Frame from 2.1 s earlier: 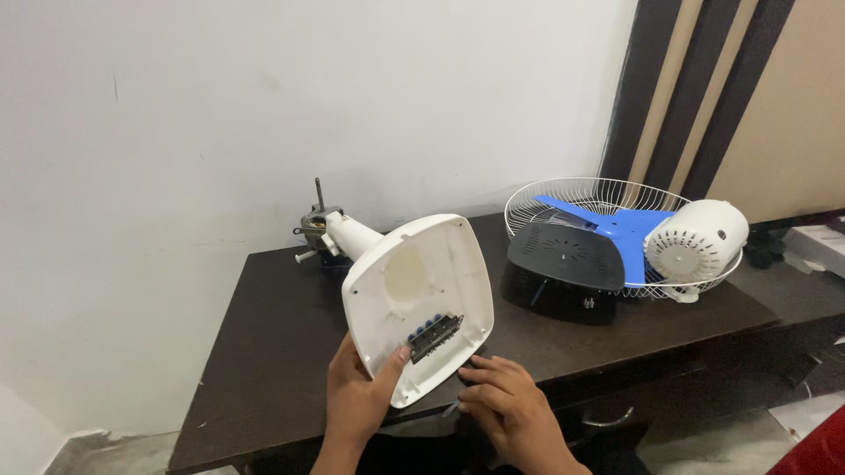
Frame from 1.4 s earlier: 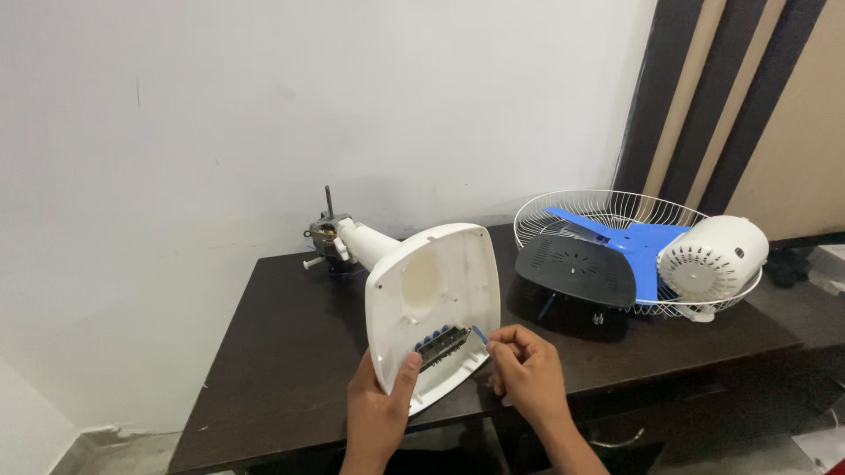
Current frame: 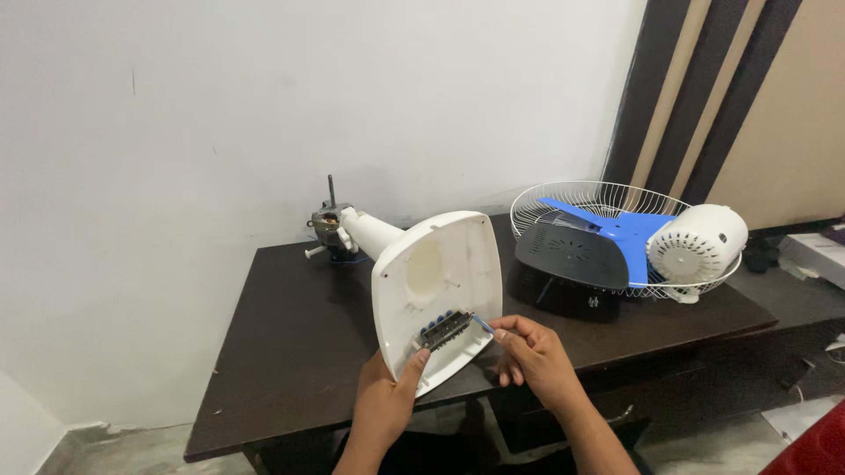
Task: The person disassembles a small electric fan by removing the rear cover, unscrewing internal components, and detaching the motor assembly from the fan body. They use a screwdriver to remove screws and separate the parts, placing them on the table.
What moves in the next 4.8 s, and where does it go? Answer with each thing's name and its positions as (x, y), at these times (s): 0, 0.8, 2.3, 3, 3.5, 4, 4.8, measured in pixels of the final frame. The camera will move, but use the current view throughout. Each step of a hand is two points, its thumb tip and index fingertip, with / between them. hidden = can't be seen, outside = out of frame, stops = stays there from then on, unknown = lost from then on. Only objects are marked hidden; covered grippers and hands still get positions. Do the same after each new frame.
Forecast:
left hand: (424, 346)/(416, 340) (422, 353)/(410, 353) (411, 361)/(410, 356) stops

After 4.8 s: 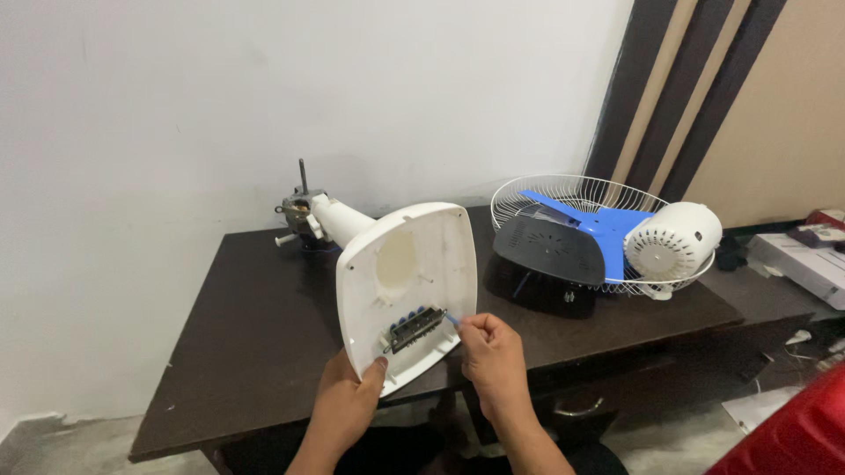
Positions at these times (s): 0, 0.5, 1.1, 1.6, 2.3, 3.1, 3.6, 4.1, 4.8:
right hand: (461, 326)/(459, 329) (461, 334)/(454, 319) (456, 340)/(452, 324) (463, 326)/(462, 327) (459, 333)/(459, 331) (454, 334)/(453, 324) (455, 328)/(456, 332) (453, 336)/(454, 325) (471, 317)/(475, 298)

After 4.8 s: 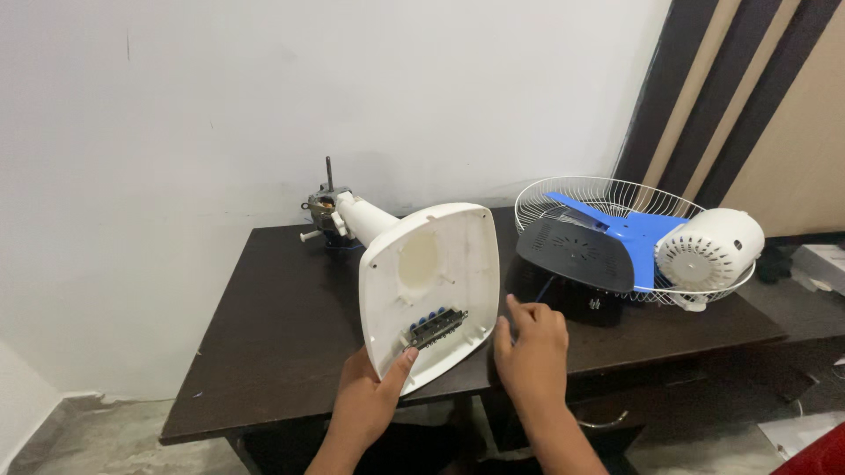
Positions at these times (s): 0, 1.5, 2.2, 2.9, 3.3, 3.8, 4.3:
small blue screwdriver: hidden (481, 338) (492, 329) (476, 371) (473, 347) (464, 345) (465, 345)
left hand: (412, 349)/(405, 351) (412, 353)/(406, 352) (469, 385)/(464, 341) (426, 354)/(438, 321) stops
right hand: (498, 319)/(504, 300) (467, 324)/(474, 321) (485, 349)/(493, 325) (492, 388)/(485, 369) (485, 362)/(484, 365) (477, 351)/(467, 361) (477, 353)/(470, 360)

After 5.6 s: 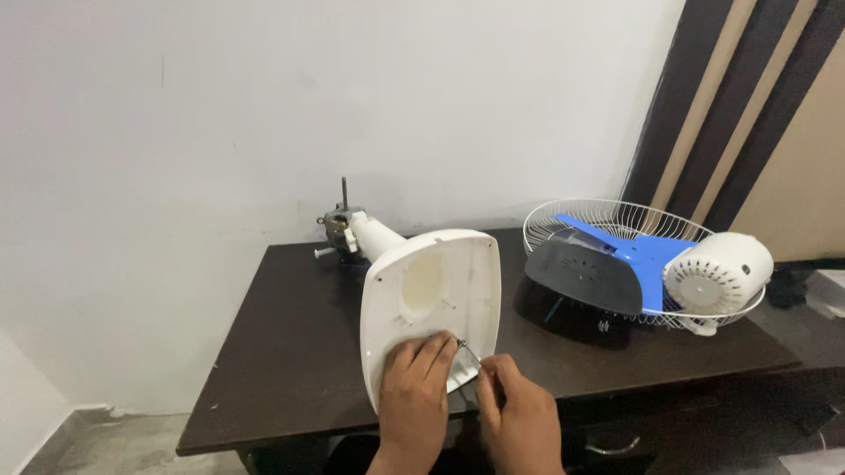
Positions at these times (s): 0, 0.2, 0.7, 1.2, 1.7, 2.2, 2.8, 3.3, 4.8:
small blue screwdriver: (477, 359) (474, 360) (470, 352) (508, 346) (509, 354) stops
right hand: (485, 375)/(489, 370) (486, 364)/(483, 369) (476, 374)/(474, 350) (519, 361)/(516, 349) (512, 337)/(520, 319) (461, 341)/(463, 359) (486, 340)/(490, 339) (631, 336)/(626, 329) (610, 344)/(611, 336)

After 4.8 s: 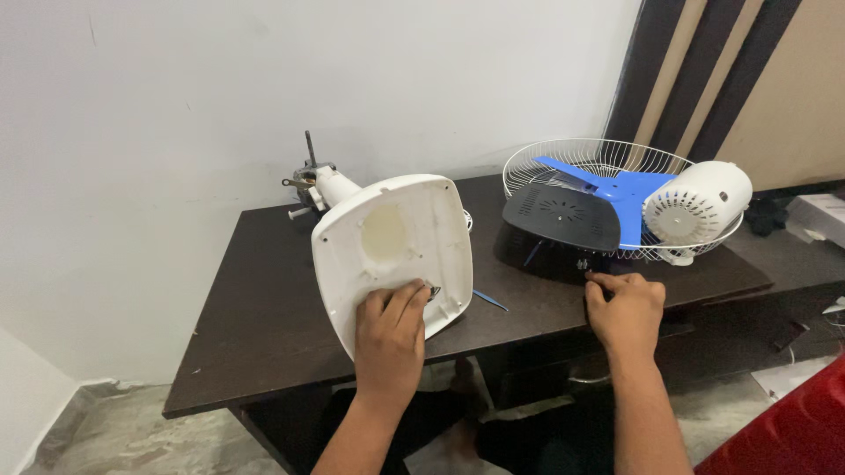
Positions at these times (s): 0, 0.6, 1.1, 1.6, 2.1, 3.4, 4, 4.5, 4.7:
white fan stand with motor: (387, 256) (388, 259) (387, 256) (390, 259) (394, 260) (398, 257) (366, 273) (300, 299) (312, 302)
switch assembly with blue buttons: (425, 293) (425, 296) (425, 293) (420, 296) (457, 299) (555, 274) (561, 284) (560, 292) (560, 292)
left hand: (421, 315)/(425, 287) (422, 317)/(426, 289) (422, 317)/(426, 290) (428, 321)/(431, 292) (446, 325)/(444, 291) (373, 311)/(318, 280) (329, 323)/(320, 320) (249, 368)/(171, 367) (330, 374)/(265, 362)
right hand: (591, 284)/(593, 276) (592, 285)/(594, 276) (600, 277)/(603, 276) (481, 290)/(477, 284) (481, 287)/(479, 297) (564, 280)/(573, 274) (578, 276)/(585, 272) (489, 397)/(466, 361) (491, 415)/(462, 379)

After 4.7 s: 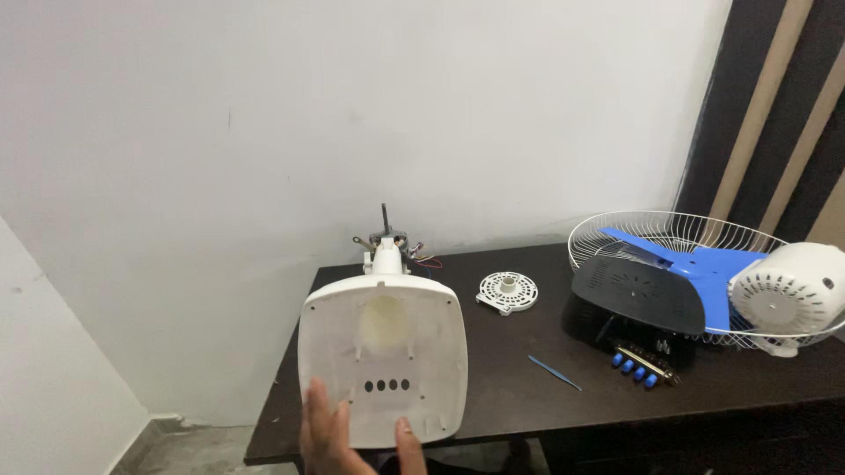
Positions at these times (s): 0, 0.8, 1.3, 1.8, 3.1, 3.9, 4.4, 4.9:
white fan stand with motor: (383, 343) (322, 317) (313, 301) (353, 278) (376, 271) (376, 268) (375, 298) (376, 313)
small blue screwdriver: (554, 372) (554, 372) (539, 354) (548, 360) (556, 358) (557, 359) (556, 351) (553, 348)
left hand: (395, 417)/(340, 398) (387, 376)/(316, 341) (352, 393)/(306, 331) (343, 388)/(319, 321) (410, 254)/(385, 290) (391, 225)/(389, 255) (411, 287)/(391, 282) (409, 315)/(397, 306)
right hand: outside/(542, 443) (539, 351)/(542, 339) (547, 360)/(548, 352) (552, 367)/(551, 352) (566, 353)/(559, 349) (563, 355)/(556, 350) (563, 355)/(559, 342) (567, 350)/(561, 338)

